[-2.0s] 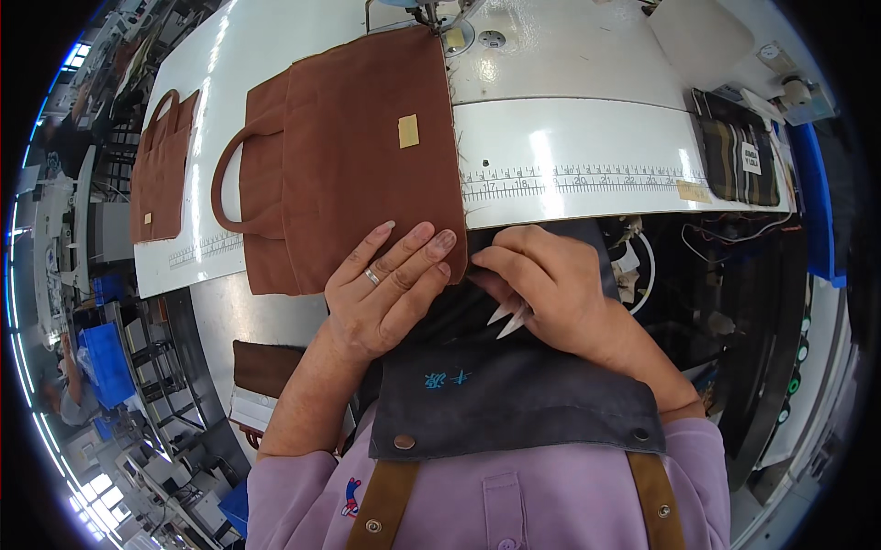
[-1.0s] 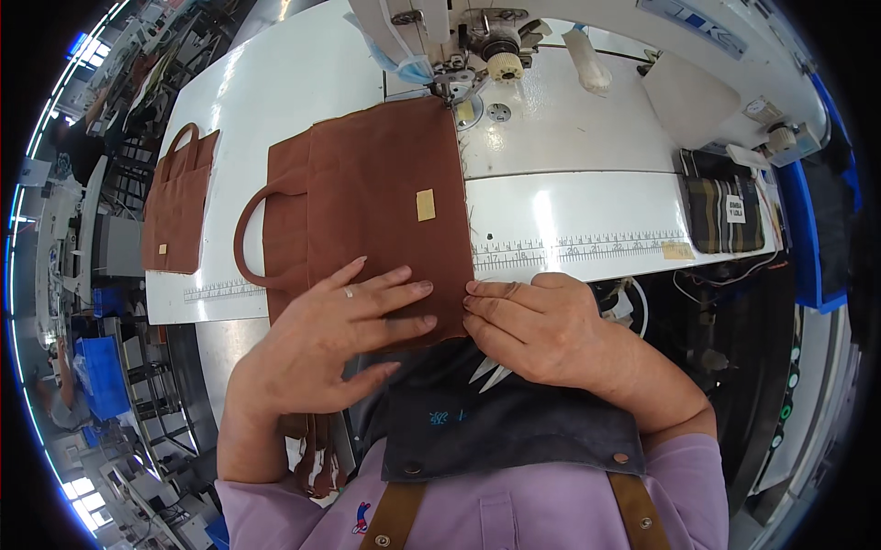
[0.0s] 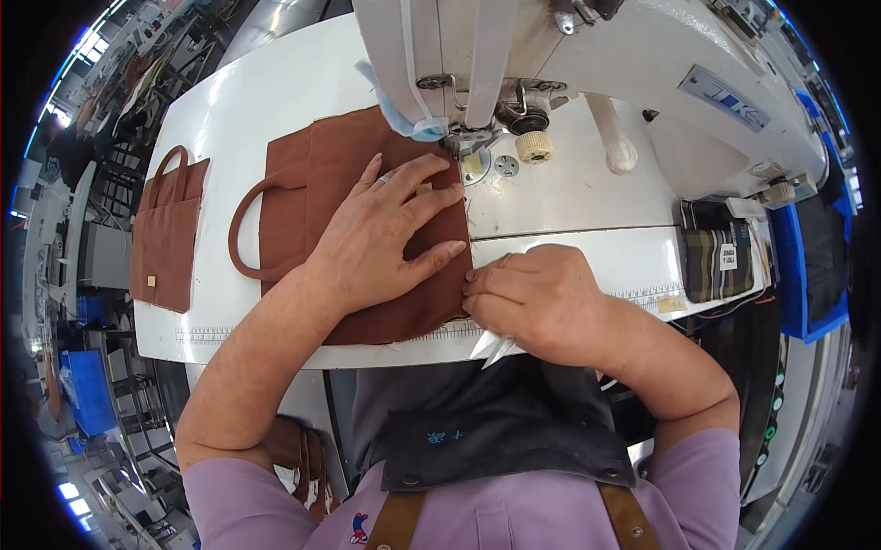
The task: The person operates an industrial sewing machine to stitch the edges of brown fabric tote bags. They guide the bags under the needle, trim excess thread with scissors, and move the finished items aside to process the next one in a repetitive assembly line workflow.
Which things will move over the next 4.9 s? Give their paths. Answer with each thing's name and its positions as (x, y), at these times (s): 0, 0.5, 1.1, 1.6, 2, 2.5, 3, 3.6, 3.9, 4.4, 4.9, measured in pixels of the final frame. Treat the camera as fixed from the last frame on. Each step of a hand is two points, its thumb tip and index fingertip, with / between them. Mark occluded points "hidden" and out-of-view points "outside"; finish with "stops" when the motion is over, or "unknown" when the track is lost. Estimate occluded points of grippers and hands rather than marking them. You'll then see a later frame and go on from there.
brown fabric tote bag: (365, 227) (351, 175) (349, 150) (345, 130) (341, 118) (321, 163) (318, 173) (315, 174) (312, 173) (356, 271) (357, 268)
metal thread snips: (496, 345) (487, 265) (496, 251) (495, 221) (497, 214) (487, 209) (461, 206) (464, 205) (461, 204) (481, 209) (494, 210)
left hand: (443, 247)/(452, 191) (428, 169)/(433, 142) (428, 221)/(439, 199) (423, 201)/(443, 179) (414, 178)/(440, 161) (409, 198)/(441, 166) (402, 192)/(428, 163) (400, 193)/(423, 160) (402, 194)/(419, 159) (430, 241)/(447, 188) (435, 239)/(453, 185)
right hand: (491, 319)/(496, 311) (475, 243)/(483, 237) (473, 229)/(471, 218) (482, 211)/(467, 186) (482, 205)/(470, 176) (480, 201)/(470, 178) (467, 201)/(467, 180) (466, 206)/(468, 179) (466, 207)/(467, 182) (476, 201)/(462, 176) (487, 206)/(471, 177)

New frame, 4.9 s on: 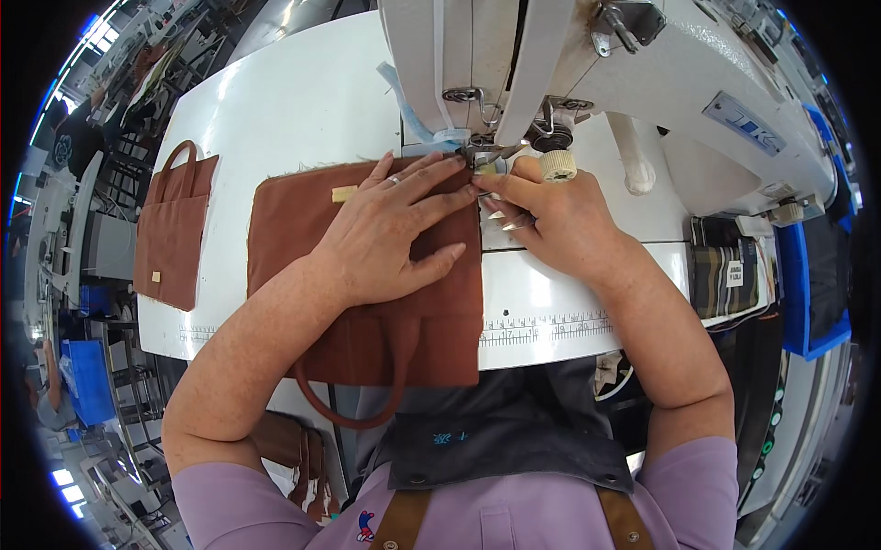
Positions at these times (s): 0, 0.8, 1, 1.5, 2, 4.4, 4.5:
brown fabric tote bag: (366, 272) (355, 250) (355, 249) (358, 252) (362, 217) (352, 158) (353, 156)
metal thread snips: (507, 219) (498, 223) (493, 228) (491, 238) (491, 194) (516, 215) (517, 208)
left hand: (446, 246)/(466, 192) (460, 259)/(445, 255) (455, 263)/(446, 257) (457, 292)/(468, 261) (456, 242)/(469, 208) (446, 177)/(447, 151) (444, 182)/(443, 152)
right hand: (499, 214)/(485, 184) (507, 228)/(512, 213) (505, 231)/(510, 224) (512, 238)/(522, 237) (507, 202)/(512, 195) (511, 216)/(500, 191) (515, 208)/(506, 188)

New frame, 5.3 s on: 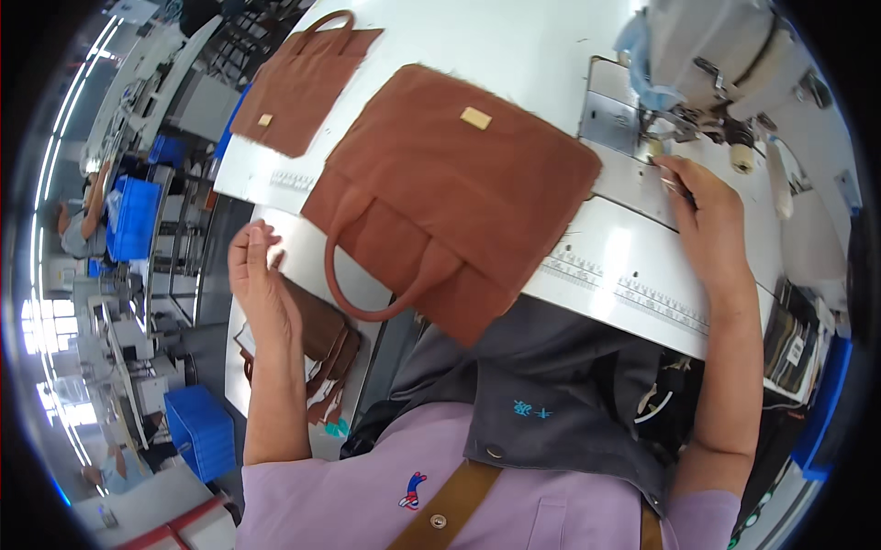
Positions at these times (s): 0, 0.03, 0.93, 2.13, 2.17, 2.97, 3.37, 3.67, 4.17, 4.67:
brown fabric tote bag: (447, 199) (447, 199) (281, 309) (323, 340) stops
brown fabric tote bag: (303, 91) (303, 91) (303, 91) (291, 99) (292, 99) (473, 165) (506, 198) stops
metal thread snips: (680, 188) (681, 188) (712, 180) (691, 200) (689, 202) (664, 197) (666, 194) (632, 187) stops
left hand: (265, 231)/(276, 216) (250, 238)/(270, 231) (233, 345)/(235, 332) (345, 63)/(324, 40) (350, 61)/(330, 38) (577, 166)/(572, 139) (594, 179)/(588, 166) (593, 180)/(586, 171) (592, 178)/(585, 171) (597, 177)/(596, 165)
right hand: (671, 184)/(662, 161) (673, 186)/(662, 161) (693, 169)/(687, 152) (678, 199)/(664, 166) (678, 201)/(663, 167) (657, 193)/(657, 166) (652, 188)/(657, 173) (638, 196)/(642, 187) stops

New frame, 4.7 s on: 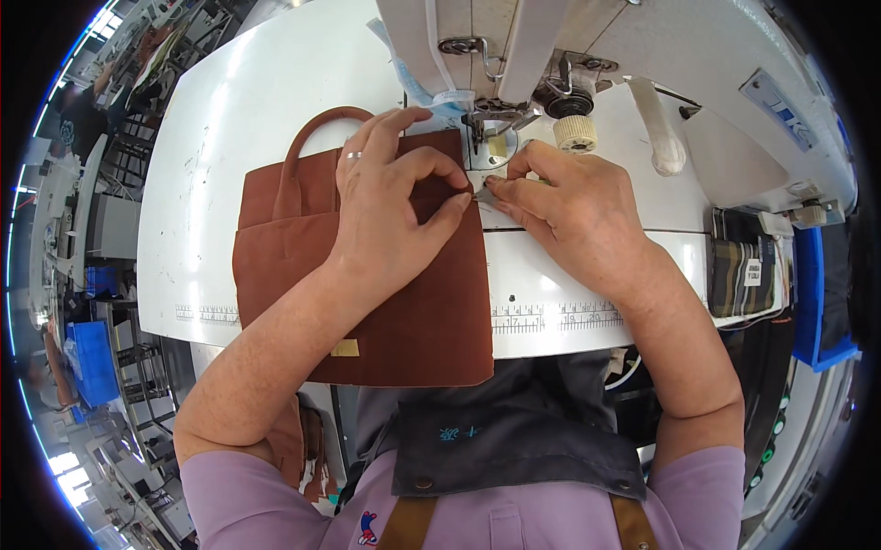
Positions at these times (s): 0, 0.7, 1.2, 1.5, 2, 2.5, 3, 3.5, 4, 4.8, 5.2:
brown fabric tote bag: (363, 264) (366, 221) (366, 214) (366, 216) (370, 204) (364, 197) (366, 192) (359, 188) (355, 195) stops
metal thread snips: (493, 197) (540, 199) (577, 163) (519, 202) (517, 198) (551, 185) (547, 176) (524, 153) (490, 178) (489, 173) (496, 178)
left hand: (454, 201)/(449, 189) (462, 202)/(467, 150) (463, 193)/(465, 142) (464, 192)/(466, 142) (464, 183)/(468, 135) (462, 177)/(461, 138) (465, 163)/(458, 130) (476, 208)/(447, 201) (436, 199)/(432, 196) (418, 171)/(426, 177) (420, 293)/(430, 280)
right hand: (507, 203)/(510, 192) (506, 202)/(519, 155) (513, 172)/(498, 143) (509, 186)/(490, 163) (509, 183)/(495, 154) (521, 177)/(516, 156) (521, 171)/(533, 156) (523, 163)/(525, 138) (514, 194)/(518, 184) (523, 189)/(521, 183) (522, 189)/(525, 184)

